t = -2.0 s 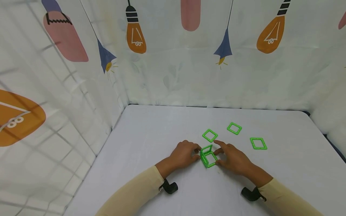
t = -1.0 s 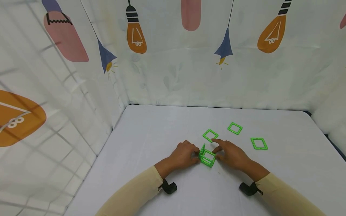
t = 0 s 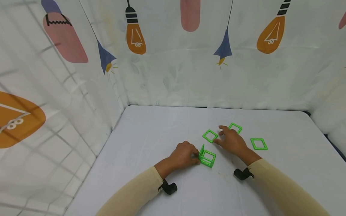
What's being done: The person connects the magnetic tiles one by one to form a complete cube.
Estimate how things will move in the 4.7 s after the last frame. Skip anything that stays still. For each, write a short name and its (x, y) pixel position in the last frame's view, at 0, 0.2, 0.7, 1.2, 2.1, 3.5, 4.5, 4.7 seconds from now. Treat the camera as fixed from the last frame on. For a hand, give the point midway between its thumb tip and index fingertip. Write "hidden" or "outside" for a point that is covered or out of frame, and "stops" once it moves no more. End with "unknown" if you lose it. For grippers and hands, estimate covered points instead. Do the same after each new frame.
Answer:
green square magnetic tile: (210, 136) (210, 136) (210, 136) (211, 135) (213, 136) (212, 146) (211, 148) (211, 148)
right hand: (213, 134) (211, 135) (210, 135) (208, 137) (211, 136) (211, 146) (210, 150) (209, 150)

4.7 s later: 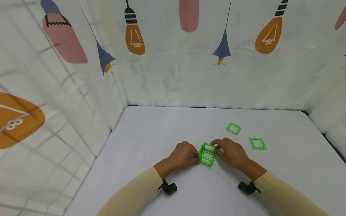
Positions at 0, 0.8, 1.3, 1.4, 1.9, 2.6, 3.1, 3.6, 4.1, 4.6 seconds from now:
green square magnetic tile: (210, 148) (209, 149) (209, 148) (209, 148) (209, 148) (207, 147) (205, 148) (203, 150) (202, 152) (202, 152)

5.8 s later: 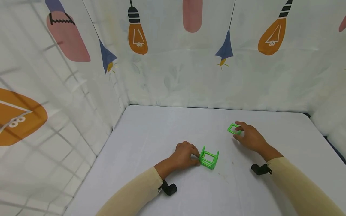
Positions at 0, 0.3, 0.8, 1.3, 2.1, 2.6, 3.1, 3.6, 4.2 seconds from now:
green square magnetic tile: (235, 129) (235, 129) (236, 129) (235, 130) (234, 129) (235, 131) (229, 133) (223, 138) (219, 141)
right hand: (231, 130) (233, 128) (236, 128) (236, 129) (233, 130) (234, 130) (229, 133) (223, 139) (219, 143)

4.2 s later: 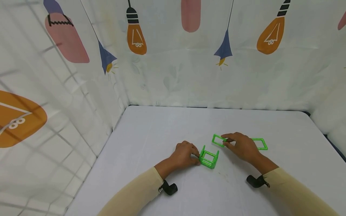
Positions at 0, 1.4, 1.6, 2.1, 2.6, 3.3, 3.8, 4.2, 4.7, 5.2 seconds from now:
green square magnetic tile: (219, 141) (213, 149) (212, 149) (211, 149) (211, 150) (212, 150) (210, 148) stops
right hand: (219, 142) (212, 149) (213, 149) (213, 150) (213, 150) (210, 158) (210, 155) (214, 152) (235, 148) (252, 146)

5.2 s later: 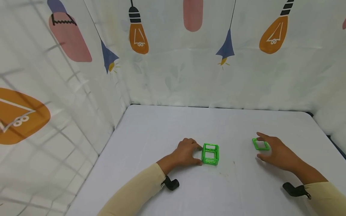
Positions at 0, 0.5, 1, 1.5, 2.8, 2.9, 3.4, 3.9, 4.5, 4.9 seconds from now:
green square magnetic tile: (261, 144) (261, 144) (261, 144) (259, 145) (237, 143) (236, 144) (231, 146) (225, 147) (219, 149) (217, 149)
right hand: (254, 146) (261, 142) (261, 143) (260, 143) (238, 141) (237, 141) (231, 143) (225, 144) (219, 146) (216, 147)

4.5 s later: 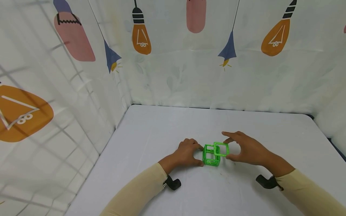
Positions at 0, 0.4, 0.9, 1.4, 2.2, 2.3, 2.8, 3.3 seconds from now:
green square magnetic tile: (221, 149) (219, 150) (216, 150) (213, 150) stops
right hand: (220, 147) (218, 147) (215, 148) (212, 148) stops

